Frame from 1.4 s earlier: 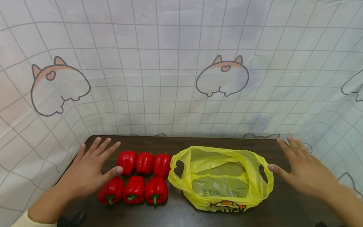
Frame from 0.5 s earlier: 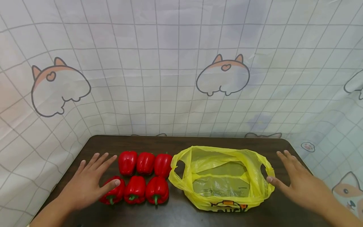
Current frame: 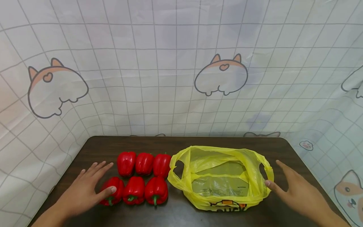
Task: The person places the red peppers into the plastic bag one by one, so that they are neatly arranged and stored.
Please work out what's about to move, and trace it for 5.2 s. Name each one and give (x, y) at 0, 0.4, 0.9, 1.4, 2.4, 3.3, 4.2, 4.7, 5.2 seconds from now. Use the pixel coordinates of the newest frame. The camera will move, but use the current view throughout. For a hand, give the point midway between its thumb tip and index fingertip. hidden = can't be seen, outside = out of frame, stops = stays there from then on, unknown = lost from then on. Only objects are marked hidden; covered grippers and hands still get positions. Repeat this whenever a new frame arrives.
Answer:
red bell pepper: (113, 190) (113, 190) (113, 190) (113, 190) (113, 190) (111, 191) (116, 179) (135, 176) (151, 175)
left hand: (117, 173) (115, 178) (114, 182) (114, 184) (113, 187) (112, 186) (116, 176) (133, 172) (147, 171)
right hand: (268, 169) (266, 176) (264, 182) (264, 185) (267, 182) (266, 182) (266, 183) stops

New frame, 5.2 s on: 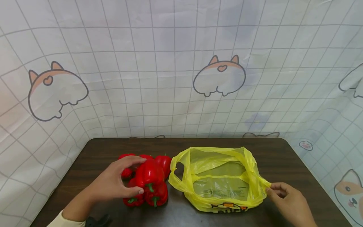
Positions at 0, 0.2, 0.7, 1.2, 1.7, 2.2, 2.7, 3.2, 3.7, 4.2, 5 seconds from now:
red bell pepper: (150, 176) (155, 176) (168, 175) (178, 175) (191, 176) (198, 177) (204, 176) (205, 178) (204, 180) (202, 185) (199, 186)
left hand: (146, 172) (152, 173) (164, 173) (173, 172) (186, 173) (194, 173) (200, 173) (201, 175) (200, 177) (199, 182) (195, 184)

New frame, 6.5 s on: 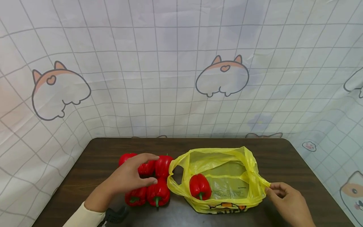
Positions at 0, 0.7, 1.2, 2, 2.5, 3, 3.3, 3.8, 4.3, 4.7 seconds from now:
red bell pepper: (126, 159) (126, 159) (126, 159) (126, 159) (129, 165) (129, 164) (127, 162) (130, 157) (139, 154) (150, 154)
left hand: (159, 168) (132, 162) (124, 160) (126, 162) (127, 163) (128, 163) (126, 160) (128, 156) (137, 153) (147, 153)

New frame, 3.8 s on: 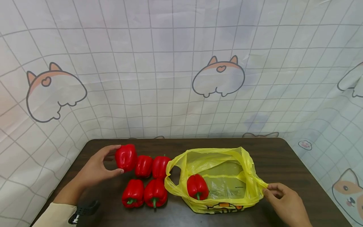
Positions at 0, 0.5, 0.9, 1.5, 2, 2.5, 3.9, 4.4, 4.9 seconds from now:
red bell pepper: (126, 158) (136, 154) (146, 155) (166, 159) (174, 160) (184, 162) (193, 162) stops
left hand: (125, 157) (134, 154) (144, 154) (163, 158) (171, 159) (180, 162) (190, 159) stops

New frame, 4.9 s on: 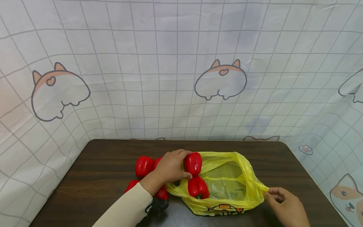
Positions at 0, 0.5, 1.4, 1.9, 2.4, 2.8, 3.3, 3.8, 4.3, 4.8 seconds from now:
red bell pepper: (132, 185) (132, 185) (132, 185) (132, 185) (132, 185) (132, 185) (132, 185) (136, 193) (136, 190) (137, 185)
left hand: (191, 162) (188, 160) (166, 165) (154, 170) (142, 176) (135, 181) (133, 185) (134, 187) (133, 184) (133, 179)

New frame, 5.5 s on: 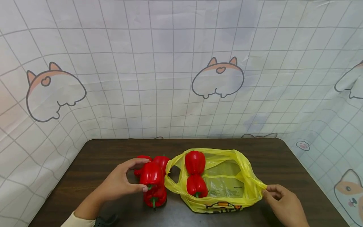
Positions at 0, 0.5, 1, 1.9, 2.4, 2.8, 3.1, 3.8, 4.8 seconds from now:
red bell pepper: (152, 177) (166, 174) (176, 174) (193, 175) (200, 176) (207, 177) (211, 178) (216, 180) (216, 182)
yellow plastic bag: (216, 181) (216, 181) (216, 181) (216, 181) (217, 181) (221, 181) (225, 181) (229, 181) (231, 180)
left hand: (149, 171) (163, 170) (172, 170) (189, 170) (197, 171) (203, 172) (207, 173) (213, 175) (216, 179)

